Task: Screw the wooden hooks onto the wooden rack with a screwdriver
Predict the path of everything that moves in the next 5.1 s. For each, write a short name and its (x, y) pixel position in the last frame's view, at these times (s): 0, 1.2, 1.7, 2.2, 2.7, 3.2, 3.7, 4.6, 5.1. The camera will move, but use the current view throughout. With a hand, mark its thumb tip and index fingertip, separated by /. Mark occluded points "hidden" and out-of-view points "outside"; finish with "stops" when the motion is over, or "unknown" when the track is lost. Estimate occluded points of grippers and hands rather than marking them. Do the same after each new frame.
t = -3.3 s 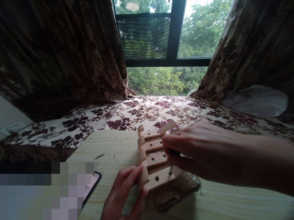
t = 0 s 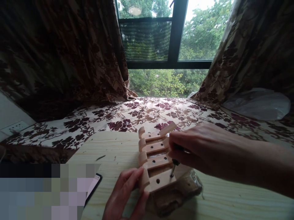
right hand: (173, 152)/(182, 155) (172, 163)/(176, 168) (173, 160)/(178, 165) (178, 163)/(179, 165) (177, 158)/(181, 161) (172, 156)/(179, 160) (173, 159)/(179, 160) (170, 154)/(179, 158) (168, 155)/(177, 158)

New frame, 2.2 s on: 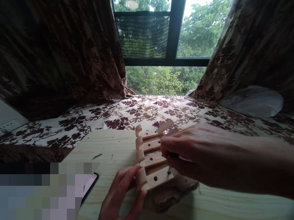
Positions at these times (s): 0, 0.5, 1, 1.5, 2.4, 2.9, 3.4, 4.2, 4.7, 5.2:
right hand: (175, 160)/(176, 163) (174, 156)/(178, 158) (169, 154)/(176, 158) (170, 156)/(176, 157) (167, 152)/(176, 155) (165, 153)/(174, 156) (166, 152)/(175, 157) (166, 159)/(170, 162) (168, 158)/(174, 159) (169, 158)/(175, 160)

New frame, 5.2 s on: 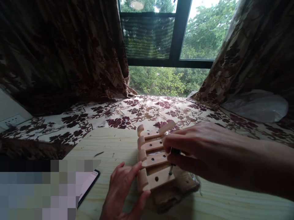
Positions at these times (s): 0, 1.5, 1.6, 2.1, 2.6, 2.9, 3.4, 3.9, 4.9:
small black-handled screwdriver: (174, 156) (175, 157) (176, 155) (176, 157) (176, 156) (173, 158) (172, 159) (173, 159) (175, 163)
right hand: (172, 159)/(178, 161) (172, 150)/(182, 154) (173, 154)/(180, 155) (175, 158)/(184, 158) (169, 154)/(180, 156) (175, 160)/(174, 161) (176, 161)/(173, 163) (173, 160)/(176, 165) (174, 165)/(172, 165)

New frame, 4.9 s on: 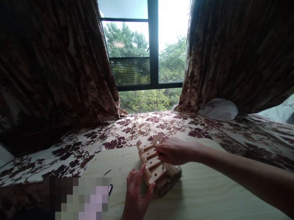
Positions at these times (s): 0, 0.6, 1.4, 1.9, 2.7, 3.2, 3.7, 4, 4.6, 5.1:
right hand: (162, 157)/(162, 158) (165, 156)/(165, 157) (161, 154)/(163, 155) (163, 152)/(164, 152) (162, 154)/(165, 157) (164, 155)/(165, 156) stops

